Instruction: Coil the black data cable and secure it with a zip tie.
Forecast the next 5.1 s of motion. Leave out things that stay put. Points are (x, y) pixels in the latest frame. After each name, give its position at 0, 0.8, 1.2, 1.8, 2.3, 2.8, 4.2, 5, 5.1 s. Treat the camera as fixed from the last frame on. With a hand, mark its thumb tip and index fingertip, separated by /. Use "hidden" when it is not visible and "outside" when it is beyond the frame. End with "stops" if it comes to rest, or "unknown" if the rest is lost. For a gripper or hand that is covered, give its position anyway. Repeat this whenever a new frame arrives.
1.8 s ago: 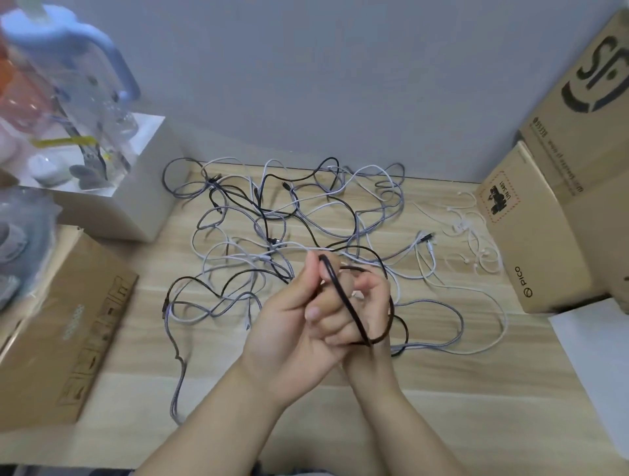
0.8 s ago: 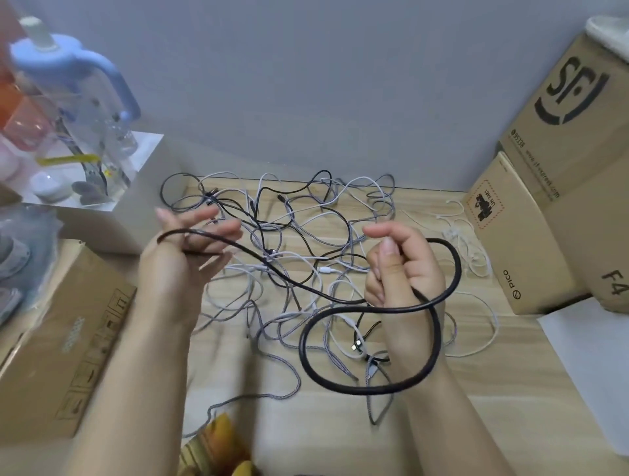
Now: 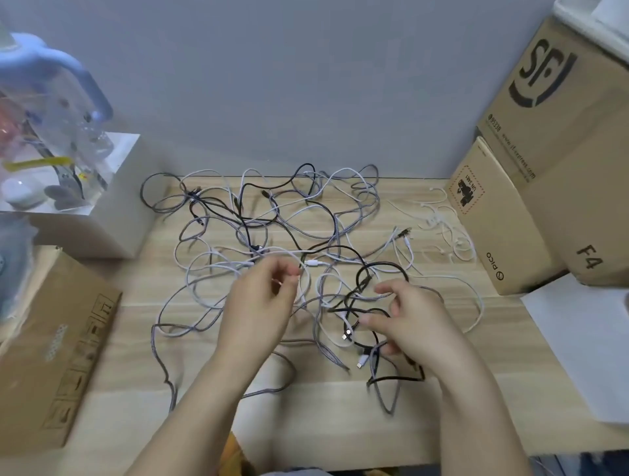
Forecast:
black data cable: (378, 319) (317, 297) (385, 326) (307, 272) (301, 287) (294, 290) (301, 260) (284, 278) (283, 274)
left hand: (296, 276)/(307, 273) (325, 295)/(304, 333) (315, 265)/(332, 275) (314, 271)/(323, 286) (304, 264)/(307, 296) (260, 223)/(279, 194) (319, 265)/(310, 228) (275, 235)/(295, 213) (283, 244)/(286, 219)
right hand: (360, 314)/(367, 287) (332, 301)/(318, 250) (293, 299)/(280, 291) (287, 315)/(287, 311) (312, 266)/(311, 262) (287, 293)/(294, 315) (295, 316)/(301, 327) (301, 304)/(297, 323) (294, 312)/(314, 338)

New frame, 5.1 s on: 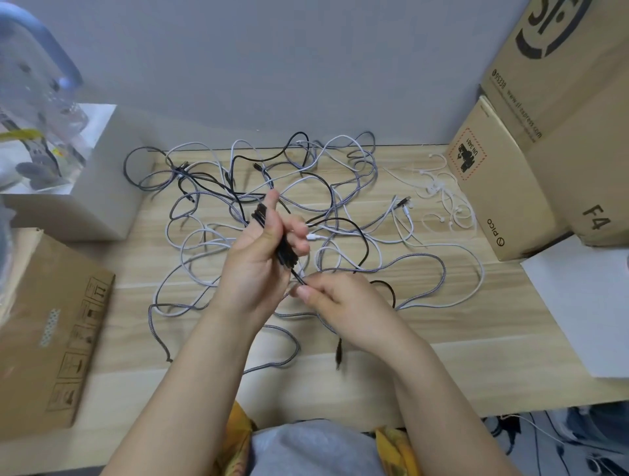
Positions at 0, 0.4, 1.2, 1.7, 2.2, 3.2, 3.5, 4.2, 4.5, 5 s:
black data cable: (281, 247) (293, 259) (282, 247) (322, 291) (288, 298) (396, 251) (384, 250) (373, 250) (358, 244) (328, 230)
white zip tie: hidden hidden hidden hidden hidden hidden hidden hidden (434, 155) (390, 216)
left hand: (280, 214)/(281, 189) (308, 250)/(311, 269) (271, 207)/(301, 194) (324, 261)/(322, 307) (300, 249)/(296, 316) (390, 235)/(389, 255) (376, 233)/(378, 255) (355, 235)/(368, 252) (346, 234)/(358, 250) (327, 229)/(328, 243)
right hand: (295, 286)/(317, 312) (298, 302)/(305, 302) (305, 301)/(293, 297) (298, 301)/(306, 293) (290, 266)/(297, 279) (385, 202)/(386, 207) (407, 186)/(399, 183) (407, 196)/(404, 189) (437, 161)/(430, 139) (386, 209)/(378, 196)

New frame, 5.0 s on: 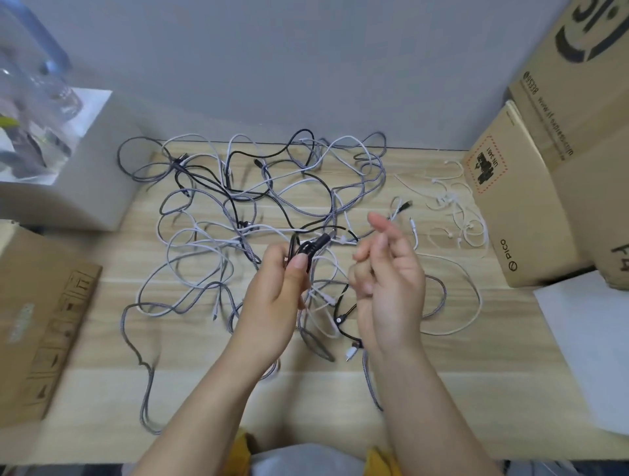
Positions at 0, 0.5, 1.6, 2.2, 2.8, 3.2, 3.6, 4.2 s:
black data cable: (306, 251) (296, 253) (294, 249) (283, 244) (292, 246) (305, 254) (291, 258) (275, 263)
white zip tie: (378, 240) (312, 321) (332, 343) (291, 280) (289, 268) (292, 254) (294, 279) (296, 311)
left hand: (303, 251)/(306, 264) (294, 252)/(294, 273) (280, 246)/(298, 221) (274, 239)/(287, 224) (279, 244)/(292, 215) (302, 265)/(322, 236) (307, 283)/(324, 276) (276, 268)/(288, 239)
right hand: (375, 232)/(367, 217) (304, 271)/(304, 285) (290, 284)/(293, 283) (302, 272)/(280, 295) (290, 262)/(302, 295) (299, 259)/(301, 291) (289, 264)/(287, 266) (271, 277)/(305, 315)

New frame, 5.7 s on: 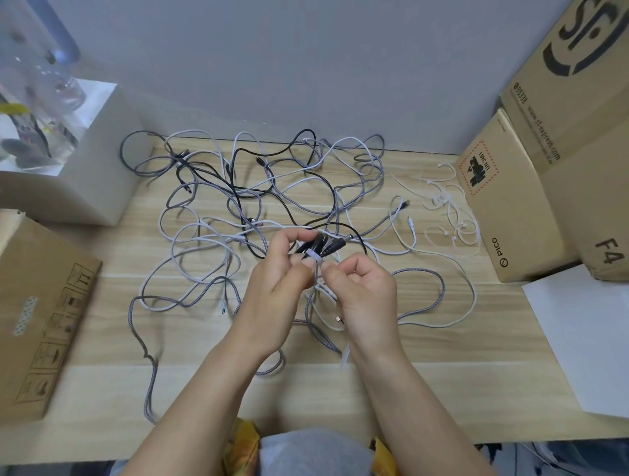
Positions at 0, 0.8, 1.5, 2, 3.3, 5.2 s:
black data cable: (319, 246) (346, 253) (316, 259) (322, 255) (342, 290) hidden
white zip tie: (320, 270) (366, 273) (376, 238) (393, 257) (367, 303) hidden
left hand: (315, 259)/(320, 237) (349, 251)/(351, 274) (312, 256)/(340, 260) (320, 262)/(344, 270) (360, 311)/(355, 315) unknown
right hand: (317, 262)/(339, 283) (379, 261)/(395, 241) (396, 223)/(368, 230) (452, 222)/(420, 270) (371, 282)/(390, 293) (242, 316)/(251, 300)

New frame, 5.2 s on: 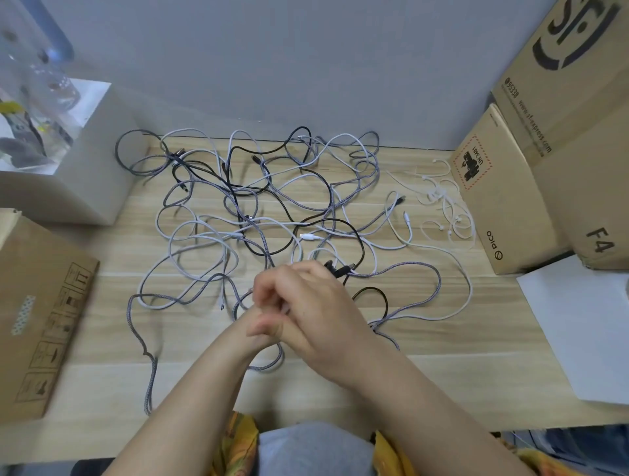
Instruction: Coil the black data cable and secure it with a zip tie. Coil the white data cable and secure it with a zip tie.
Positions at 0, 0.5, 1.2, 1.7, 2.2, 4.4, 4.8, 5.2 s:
black data cable: hidden hidden (237, 277) (136, 319) (95, 328) (112, 326) stops
white zip tie: hidden hidden (236, 298) (137, 326) hidden (112, 291) stops
white data cable: (199, 246) (199, 246) (199, 246) (199, 246) (199, 246) (296, 257) (316, 231) (348, 194)

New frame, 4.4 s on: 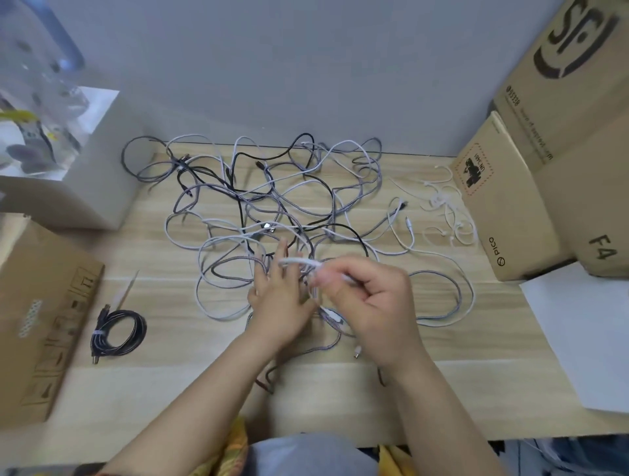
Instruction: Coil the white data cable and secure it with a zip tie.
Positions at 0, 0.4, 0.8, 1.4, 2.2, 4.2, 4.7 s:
white data cable: (300, 263) (319, 237) (351, 201) (279, 200) (280, 309) (334, 231) (327, 250)
left hand: (324, 284)/(305, 250) (272, 289)/(267, 261) (350, 293)/(361, 291) (284, 202)/(275, 204) (311, 249)/(308, 255) (352, 237)/(356, 263) (304, 246)/(306, 272)
right hand: (314, 269)/(308, 280) (374, 225)/(370, 237) (379, 216)/(363, 228) (306, 300)/(296, 285) (333, 293)/(339, 282) unknown

